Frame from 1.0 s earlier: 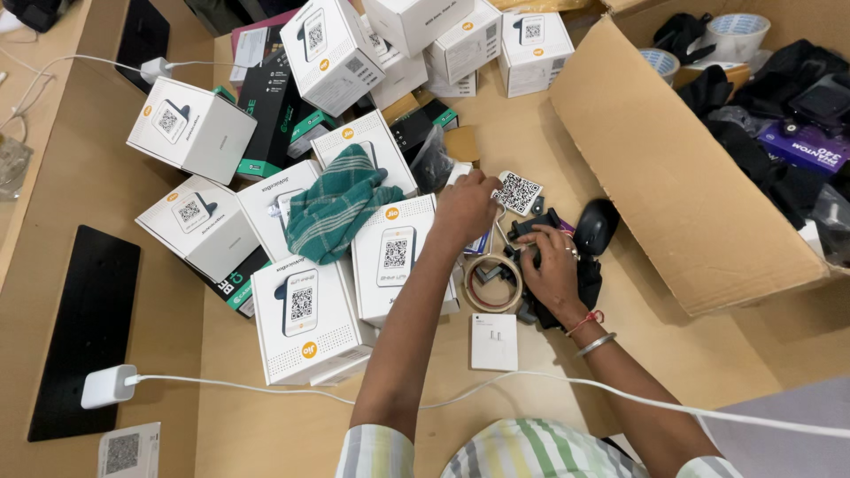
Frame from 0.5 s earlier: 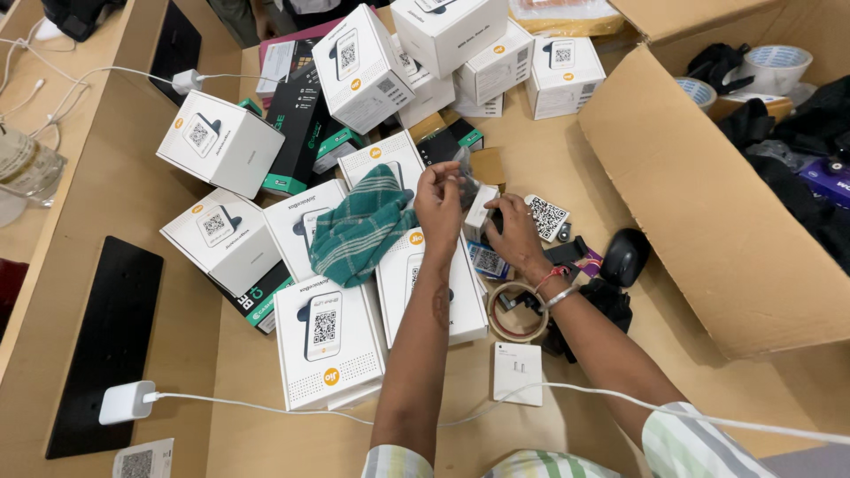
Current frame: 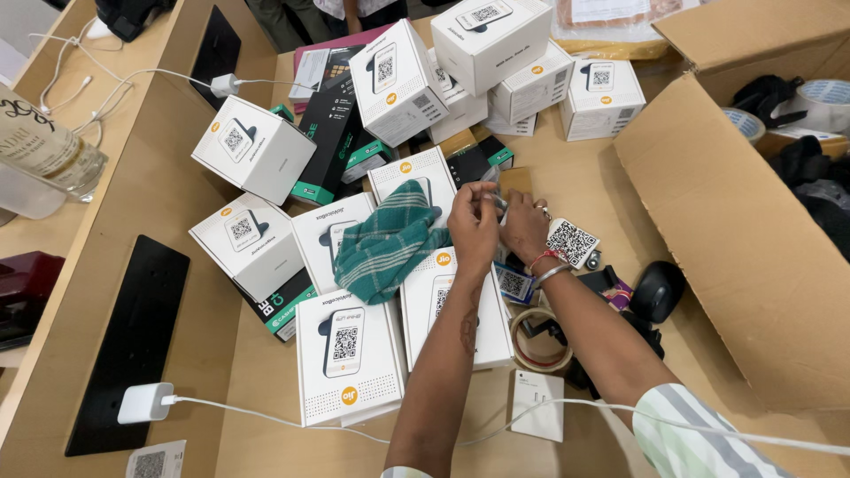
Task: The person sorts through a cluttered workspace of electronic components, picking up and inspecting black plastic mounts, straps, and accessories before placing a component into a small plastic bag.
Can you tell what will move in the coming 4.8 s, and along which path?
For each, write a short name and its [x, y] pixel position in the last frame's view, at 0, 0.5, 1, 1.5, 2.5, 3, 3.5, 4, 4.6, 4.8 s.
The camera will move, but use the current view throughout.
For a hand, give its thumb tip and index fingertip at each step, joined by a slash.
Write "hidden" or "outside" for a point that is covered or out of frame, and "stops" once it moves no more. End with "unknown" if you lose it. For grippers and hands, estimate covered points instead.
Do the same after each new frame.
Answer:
clear plastic bag of black parts: [493, 190] [486, 185] [478, 186] [483, 202] [504, 213] [546, 207] [498, 183] [464, 174] [457, 177] [453, 185]
left hand: [486, 196]/[492, 187] [490, 197]/[495, 191] [487, 200]/[495, 192] [488, 199]/[496, 194] [493, 198]/[500, 192] [501, 193]/[495, 177] [469, 183]/[475, 174] [435, 175]/[443, 169] [424, 181]/[439, 172] [420, 192]/[432, 172]
right hand: [492, 218]/[512, 191] [490, 202]/[503, 195] [481, 215]/[496, 195] [487, 227]/[498, 196] [501, 231]/[514, 216] [561, 232]/[563, 223] [483, 230]/[505, 213] [465, 222]/[490, 201] [470, 217]/[488, 200] [464, 221]/[485, 204]

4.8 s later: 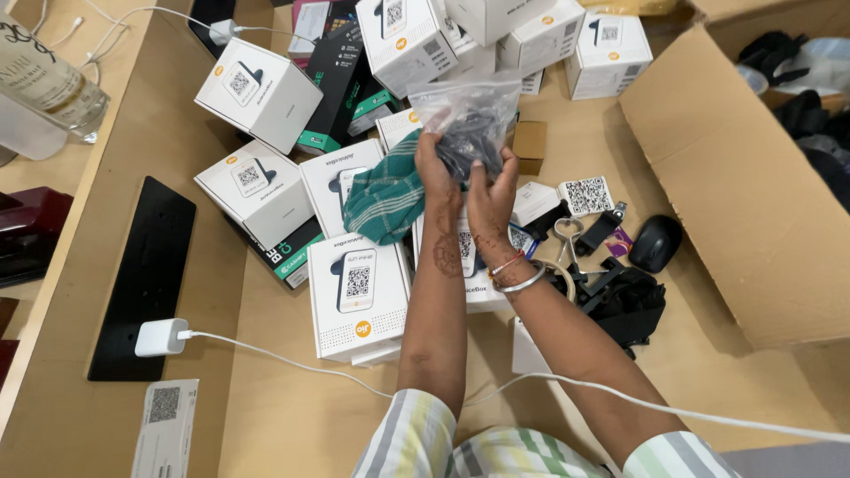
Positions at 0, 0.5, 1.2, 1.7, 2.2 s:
clear plastic bag of black parts: [466, 129] [475, 126] [512, 148] [592, 205] [582, 193]
left hand: [435, 135]/[446, 115] [461, 126]/[459, 120] [491, 138]/[493, 138] [584, 187]/[587, 187] [560, 162]/[567, 174]
right hand: [477, 162]/[497, 147] [473, 167]/[498, 149] [523, 170]/[531, 146] [619, 206]/[607, 193] [615, 216]/[612, 207]

